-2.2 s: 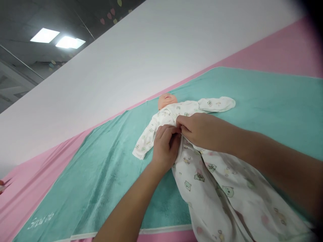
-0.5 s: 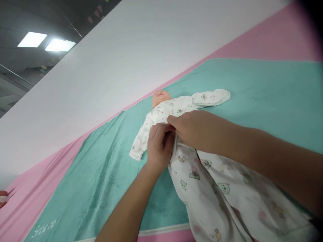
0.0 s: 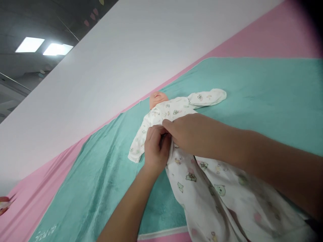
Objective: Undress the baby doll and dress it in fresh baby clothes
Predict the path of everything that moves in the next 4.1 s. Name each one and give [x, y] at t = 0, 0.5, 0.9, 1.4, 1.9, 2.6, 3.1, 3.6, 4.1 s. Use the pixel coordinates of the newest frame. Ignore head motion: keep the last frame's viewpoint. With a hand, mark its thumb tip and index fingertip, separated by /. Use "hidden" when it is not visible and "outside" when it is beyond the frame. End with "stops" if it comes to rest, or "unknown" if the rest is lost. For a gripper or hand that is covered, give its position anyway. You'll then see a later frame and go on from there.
left hand: [167, 135]/[172, 135] [167, 135]/[170, 132] [165, 135]/[169, 133] [165, 134]/[166, 132] [171, 135]/[171, 135] [168, 132]/[170, 132] [168, 134]/[170, 132] [170, 135]/[172, 135] [166, 130]/[165, 131]
right hand: [182, 140]/[174, 137] [181, 131]/[175, 136] [177, 127]/[173, 129] [175, 133]/[172, 132] [175, 132]/[172, 133] [173, 142]/[173, 134] [181, 132]/[182, 134] [180, 132]/[178, 134] [176, 134]/[172, 135]

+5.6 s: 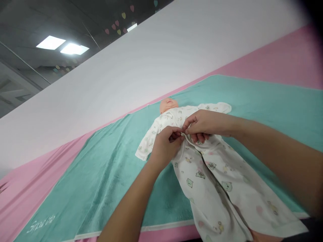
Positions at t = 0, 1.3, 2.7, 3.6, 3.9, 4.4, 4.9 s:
white printed baby shirt: [179, 120] [178, 121] [182, 124] [182, 123] [184, 123] [184, 126] [183, 126]
left hand: [182, 138]/[185, 133] [181, 135]/[187, 134] [151, 133]/[152, 130] [125, 144]/[124, 144] [119, 147]/[118, 145] [151, 158]/[150, 153] [181, 169]/[180, 169]
right hand: [190, 134]/[185, 137] [193, 137]/[189, 135] [202, 110]/[200, 106] [230, 94]/[230, 98] [248, 88]/[248, 91] [222, 123]/[218, 117] [224, 141]/[227, 147]

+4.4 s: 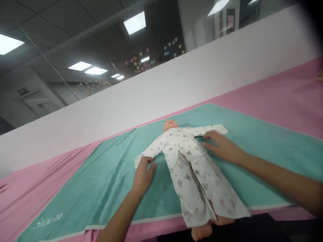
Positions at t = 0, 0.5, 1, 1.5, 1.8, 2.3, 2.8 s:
white printed baby pants: [203, 186] [203, 186] [200, 182] [206, 193] [202, 193] [206, 190] [208, 184]
left hand: [153, 162]/[153, 159] [174, 169]/[174, 170] [170, 170]/[171, 169] [169, 168]/[174, 171] [169, 168]/[174, 167] [178, 185]/[182, 189] [236, 237]/[229, 217]
right hand: [204, 141]/[203, 137] [201, 152]/[204, 157] [210, 161]/[206, 156] [204, 149]/[199, 153] [200, 159]/[193, 149] [201, 155]/[198, 150] [214, 151]/[210, 155]

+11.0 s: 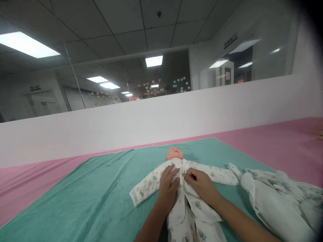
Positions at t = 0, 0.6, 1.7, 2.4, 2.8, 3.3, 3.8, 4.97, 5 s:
white printed baby shirt: [183, 181] [182, 179] [183, 178] [182, 178] [179, 176] [176, 178] [176, 178] [163, 194] [161, 195]
left hand: [177, 179]/[179, 171] [173, 188]/[180, 184] [177, 195]/[177, 195] [169, 187]/[167, 179] [136, 183]/[139, 179] [150, 182]/[148, 183] [146, 177]/[145, 184] [136, 178]/[138, 181] [137, 178]/[138, 181]
right hand: [185, 173]/[194, 182] [186, 193]/[190, 200] [199, 167]/[204, 173] [205, 165]/[203, 159] [187, 177]/[182, 166] [162, 178]/[161, 173] [163, 181]/[159, 176] [181, 163]/[177, 161] [188, 161]/[182, 160]

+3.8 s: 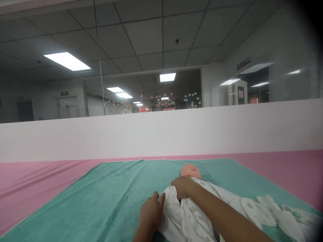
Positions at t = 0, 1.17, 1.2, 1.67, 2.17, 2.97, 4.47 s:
baby doll: [200, 212] [210, 215] [210, 215] [210, 215] [209, 206] [188, 206] [198, 214]
white printed baby shirt: [196, 202] [181, 219] [179, 221] [249, 219] [248, 214] [230, 214] [248, 211]
white printed baby pants: [197, 225] [197, 225] [197, 225] [197, 225] [197, 225] [197, 225] outside
left hand: [162, 194]/[159, 202] [151, 194]/[152, 197] [152, 194]/[153, 197] [187, 189]/[186, 188] [233, 206]/[228, 196] [203, 191]/[203, 183] [187, 209]/[179, 204]
right hand: [180, 202]/[175, 195] [204, 185]/[197, 181] [211, 183]/[203, 181] [233, 193]/[233, 198] [240, 192]/[239, 197] [242, 190]/[240, 198] [215, 218]/[210, 207]

